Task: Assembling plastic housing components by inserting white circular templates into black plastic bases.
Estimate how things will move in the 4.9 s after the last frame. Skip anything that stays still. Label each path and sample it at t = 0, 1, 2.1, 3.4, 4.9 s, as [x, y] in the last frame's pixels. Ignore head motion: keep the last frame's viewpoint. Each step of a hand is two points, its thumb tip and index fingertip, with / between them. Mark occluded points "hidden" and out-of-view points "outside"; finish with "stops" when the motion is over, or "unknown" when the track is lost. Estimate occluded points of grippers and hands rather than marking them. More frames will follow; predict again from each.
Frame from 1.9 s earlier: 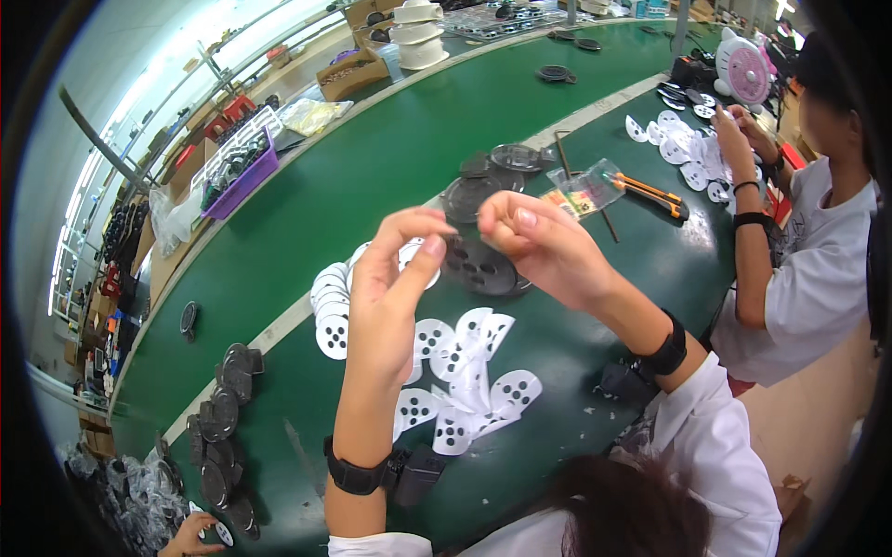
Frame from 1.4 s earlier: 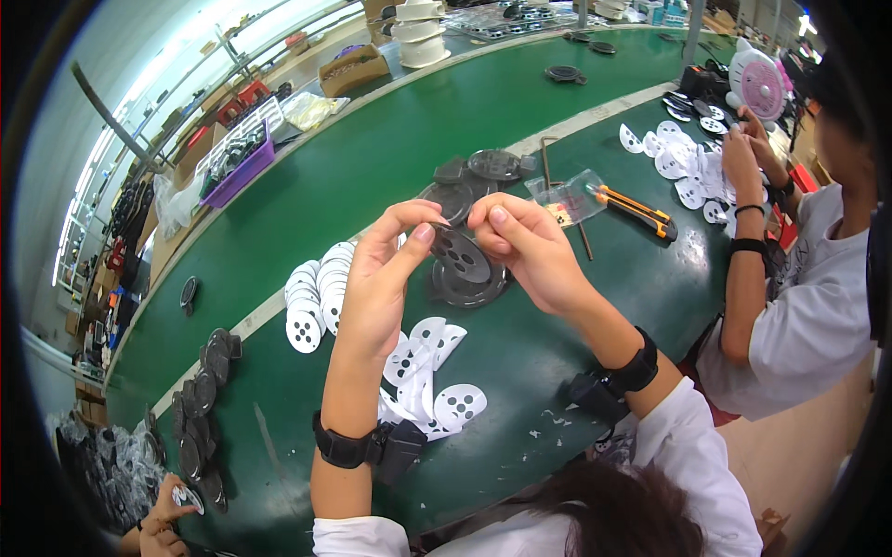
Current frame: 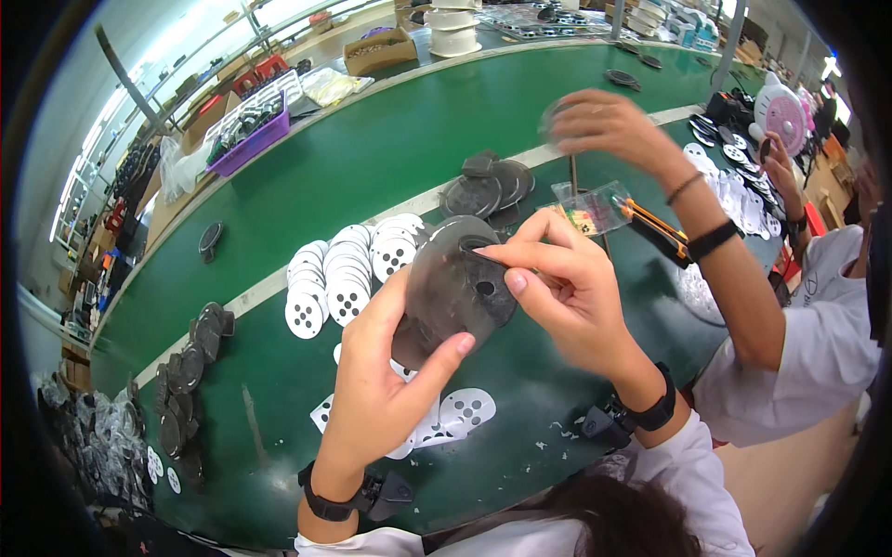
black round adhesive pad: [486, 285] [502, 304] [475, 300] hidden hidden
smoky plastic housing base: [449, 283] [456, 300] [461, 290] [507, 132] [507, 132]
smoky plastic housing base: hidden hidden hidden [203, 334] [171, 394]
left hand: [470, 340]/[445, 259] [478, 349]/[451, 271] [476, 343]/[455, 271] [219, 341]/[204, 328] [181, 394]/[169, 382]
right hand: [510, 277]/[484, 251] [518, 280]/[489, 266] [522, 299]/[484, 278] [480, 284]/[472, 288] [223, 390]/[239, 394]

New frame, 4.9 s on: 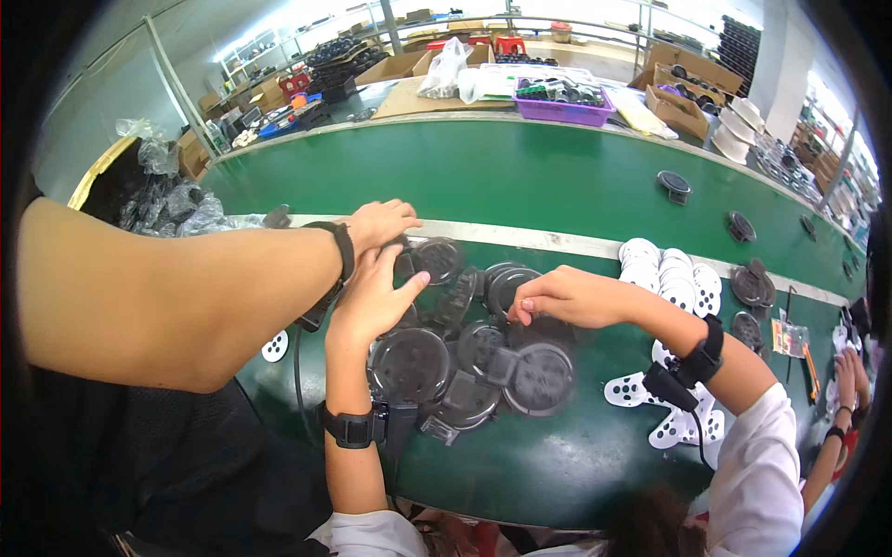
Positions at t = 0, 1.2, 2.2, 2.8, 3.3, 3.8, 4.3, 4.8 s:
smoky plastic housing base: [404, 265] [577, 420] [644, 387] stops
black round adhesive pad: [635, 291] [635, 291] [679, 328] [721, 395] [724, 398] [722, 399] [727, 408] [719, 410]
wooden toothpick: hidden hidden [728, 350] [731, 389] [726, 402] [726, 416] [735, 414] [737, 406]
left hand: [420, 273]/[396, 249] [558, 449]/[583, 392] [662, 322]/[670, 308] [707, 399]/[711, 390] [703, 411]/[718, 397] [698, 423]/[719, 400] [702, 424]/[722, 405] [710, 417]/[714, 406]
right hand: [527, 307]/[531, 320] [734, 360]/[729, 358] [732, 355]/[732, 352] [734, 394]/[738, 386] [729, 406]/[735, 391] [729, 421]/[734, 404] [724, 428]/[737, 403] [767, 387]/[766, 383]

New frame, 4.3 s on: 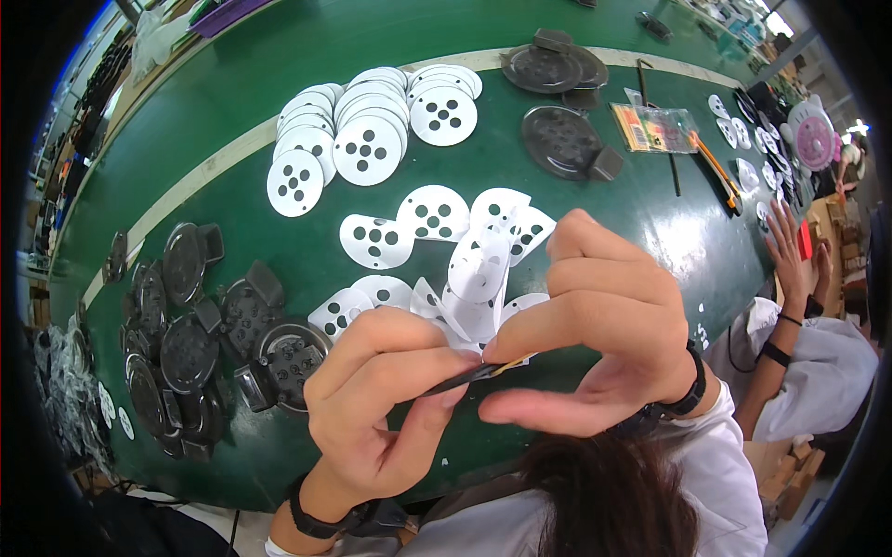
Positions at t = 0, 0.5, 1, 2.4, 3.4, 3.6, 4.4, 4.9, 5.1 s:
black round adhesive pad: [457, 377] [433, 386] [433, 380] [417, 373] [445, 373] [434, 355] [344, 353] [287, 284] [361, 305]
white perforated backing paper: hidden hidden hidden hidden hidden hidden [453, 361] [430, 317] [430, 317]
wooden toothpick: [510, 365] [514, 343] [517, 321] [478, 360] hidden hidden [521, 346] [527, 236] [520, 242]
left hand: [450, 381]/[466, 353] [442, 383]/[440, 361] [448, 381]/[457, 358] [429, 386]/[412, 352] [458, 374]/[464, 355] [458, 361]/[460, 330] [375, 298]/[375, 305] [254, 270]/[265, 261] [313, 290]/[326, 274]
right hand: [491, 397]/[505, 345] [579, 308]/[591, 273] [496, 381]/[487, 355] [499, 352]/[495, 339] [516, 368]/[532, 351] [489, 350]/[532, 345] [527, 347]/[549, 334] [520, 268]/[536, 256] [518, 254]/[499, 260]

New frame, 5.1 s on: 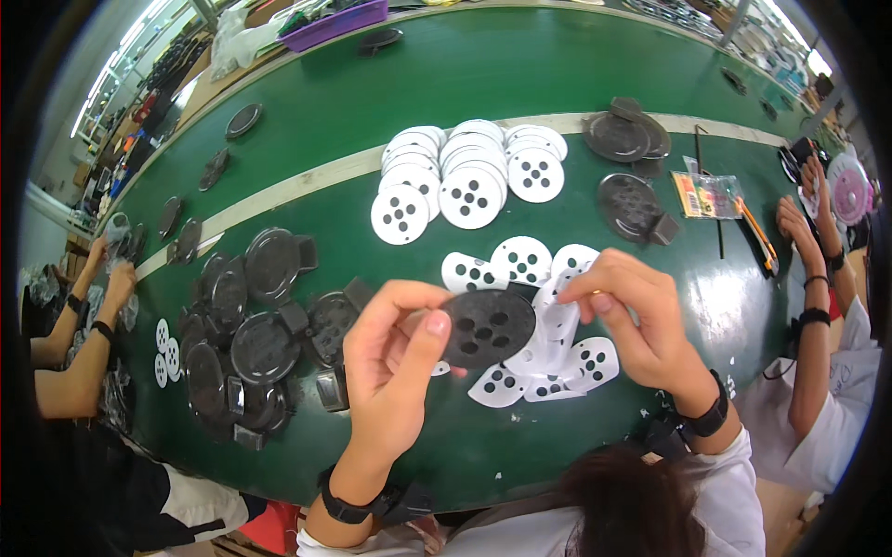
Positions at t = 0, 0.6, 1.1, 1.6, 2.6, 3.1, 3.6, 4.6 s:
smoky plastic housing base: [339, 386] [339, 386] [382, 383] [371, 376] [535, 336] [540, 335] [538, 342] [387, 95]
black round adhesive pad: [485, 329] [548, 360] [575, 341] [576, 344] [566, 326] [565, 328] [548, 351] hidden
smoky plastic housing base: [332, 324] [332, 324] [332, 324] [332, 324] [332, 324] [332, 324] [332, 324] [354, 326]
left hand: [434, 312]/[444, 300] [529, 363]/[539, 349] [376, 422]/[377, 364] [353, 415]/[357, 392] [500, 388]/[513, 323] [508, 390]/[518, 325] [475, 389]/[507, 324] [372, 329]/[358, 296]
right hand: [594, 302]/[579, 305] [591, 382]/[539, 341] [616, 344]/[559, 320] [609, 330]/[555, 319] [585, 353]/[564, 311] [567, 373]/[562, 317] [588, 339]/[599, 312] [618, 236]/[588, 239]

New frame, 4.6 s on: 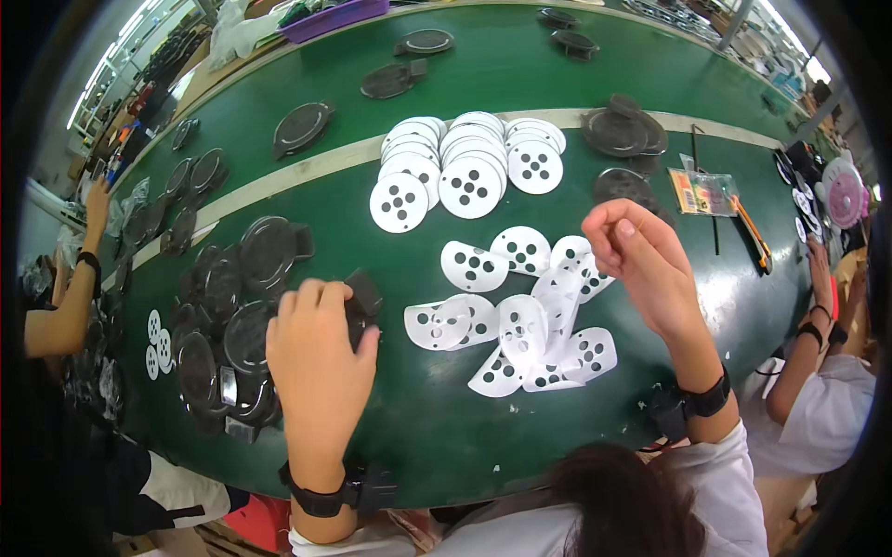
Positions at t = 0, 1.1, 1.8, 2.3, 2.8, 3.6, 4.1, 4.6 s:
black round adhesive pad: [399, 202] [386, 208] [519, 341] [530, 365] [530, 369] [529, 367] [512, 368] [517, 344]
wooden toothpick: hidden hidden [560, 326] [556, 347] [553, 352] [551, 357] [548, 371] hidden
left hand: [368, 318]/[354, 284] [391, 231]/[362, 192] [513, 347]/[514, 315] [528, 371]/[528, 346] [522, 372]/[525, 356] [519, 372]/[534, 350] [518, 376]/[521, 345] [515, 369]/[522, 317]
right hand: [617, 226]/[588, 229] [602, 257]/[579, 244] [576, 325]/[574, 313] [579, 339]/[574, 326] [578, 354]/[568, 331] [580, 348]/[567, 335] [550, 372]/[554, 340] [558, 386]/[555, 353]

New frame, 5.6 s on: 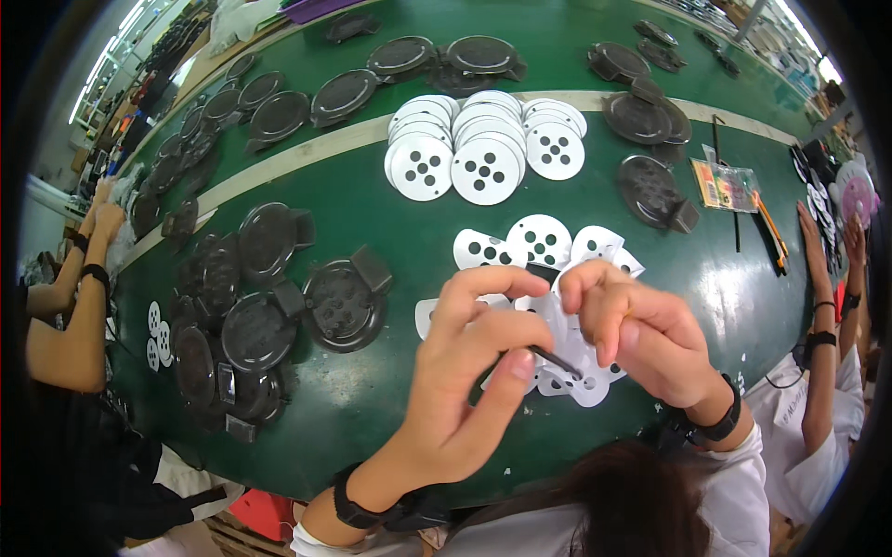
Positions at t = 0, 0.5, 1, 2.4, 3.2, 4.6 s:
black round adhesive pad: [546, 359] [571, 399] [600, 310] [585, 302] [589, 299] [543, 336]
smoky plastic housing base: [343, 304] [343, 304] [340, 275] [553, 300] [561, 302] [528, 325]
left hand: [523, 357]/[545, 344] [559, 404]/[570, 387] [403, 284]/[373, 246] [533, 377]/[506, 332] [541, 378]/[520, 345] [495, 340]/[450, 316]
right hand: [616, 347]/[598, 348] [598, 456]/[553, 373] [620, 328]/[587, 288] [595, 320]/[586, 277] [585, 348]/[590, 287] [589, 359]/[574, 301]

